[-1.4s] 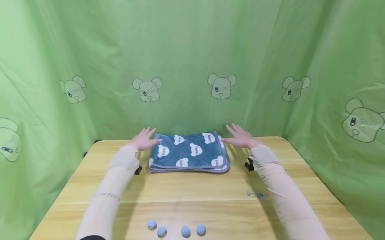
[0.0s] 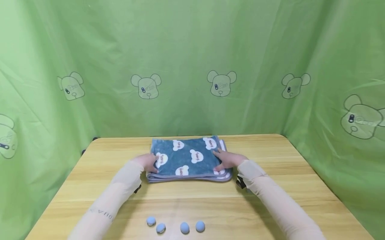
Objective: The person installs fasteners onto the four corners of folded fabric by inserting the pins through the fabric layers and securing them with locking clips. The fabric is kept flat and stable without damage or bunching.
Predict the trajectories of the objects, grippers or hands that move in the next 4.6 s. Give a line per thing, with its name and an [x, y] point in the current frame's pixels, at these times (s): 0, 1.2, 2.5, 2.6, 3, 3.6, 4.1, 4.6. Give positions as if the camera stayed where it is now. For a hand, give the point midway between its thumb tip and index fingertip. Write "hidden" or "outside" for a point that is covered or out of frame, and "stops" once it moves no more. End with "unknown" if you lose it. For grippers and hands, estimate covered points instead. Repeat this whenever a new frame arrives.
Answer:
folded teal bear-print fabric: [189, 159] [190, 173] stops
small blue-headed pin: [248, 190] [248, 190] [248, 189] [247, 189] [247, 189] [246, 180] [225, 170] [214, 168]
left hand: [168, 167] [171, 174] [218, 192] [218, 191] [216, 191] [216, 176] [213, 160] [212, 162]
right hand: [222, 159] [226, 170] [256, 188] [256, 188] [256, 188] [255, 180] [233, 172] [222, 168]

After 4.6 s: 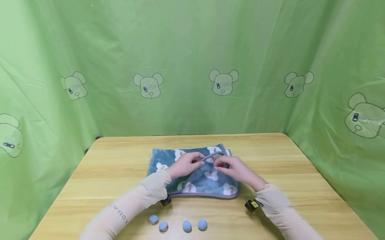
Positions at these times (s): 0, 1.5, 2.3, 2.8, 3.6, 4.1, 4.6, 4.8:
round blue locking clip: [203, 225] [203, 225] [203, 225] [204, 226] [208, 208] hidden hidden hidden
left hand: [215, 161] [216, 166] [216, 219] [212, 226] [222, 209] [226, 171] [220, 148] [220, 146]
right hand: [224, 167] [221, 159] [222, 158] stops

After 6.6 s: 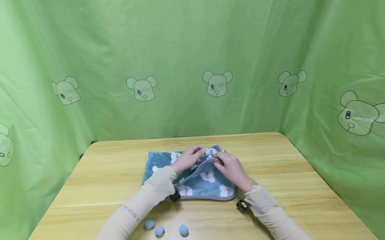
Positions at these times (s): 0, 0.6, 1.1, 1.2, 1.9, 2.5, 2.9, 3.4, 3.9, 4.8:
small blue-headed pin: hidden hidden [210, 164] [209, 163] [188, 154] stops
small blue-headed pin: hidden hidden hidden hidden [259, 192] [259, 192] [259, 192] [258, 190] [259, 189] [251, 179]
left hand: [215, 150] [219, 162] [218, 161] [216, 159] [192, 153] [188, 154] [193, 159] [210, 179] [218, 195] [221, 181]
right hand: [222, 160] [222, 161] [224, 161] [226, 159] [252, 155] [266, 175] [269, 190] [269, 192] [268, 191] [260, 180]

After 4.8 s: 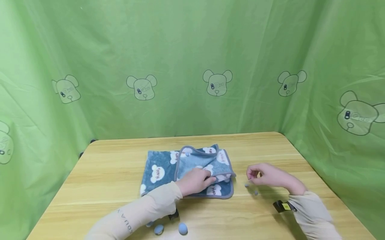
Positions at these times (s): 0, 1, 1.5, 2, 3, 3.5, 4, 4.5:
small blue-headed pin: [250, 178] [219, 172] [216, 168] [213, 167] hidden hidden hidden hidden
left hand: [220, 180] [216, 162] [218, 165] [218, 167] [218, 170] [207, 210] [195, 230] [201, 224]
right hand: [259, 180] [228, 172] [224, 167] [219, 161] [225, 160] stops

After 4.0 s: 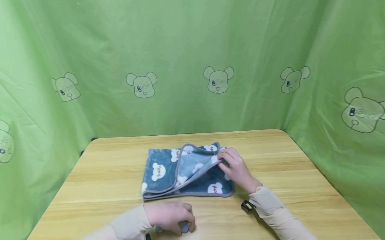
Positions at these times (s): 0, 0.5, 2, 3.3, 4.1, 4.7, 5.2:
round blue locking clip: [184, 227] [188, 221] hidden [213, 148] [213, 150] [215, 151] [215, 153]
left hand: [196, 229] [202, 223] [219, 144] [224, 145] [224, 149] [224, 149] [222, 162]

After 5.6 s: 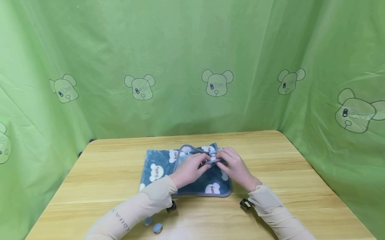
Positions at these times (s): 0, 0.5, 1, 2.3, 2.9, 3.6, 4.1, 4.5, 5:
small blue-headed pin: hidden [212, 162] [194, 151] [187, 155] [187, 155] [187, 155] [187, 155] [187, 155] hidden
small blue-headed pin: hidden hidden hidden [255, 191] [255, 191] [254, 191] [254, 189] [254, 184] [236, 174]
left hand: [220, 162] [216, 159] [199, 150] [184, 153] [208, 173] [218, 194] [218, 191] [219, 183] [213, 167]
right hand: [225, 159] [225, 156] [239, 146] [264, 168] [263, 188] [263, 191] [263, 191] [262, 185] [245, 174]

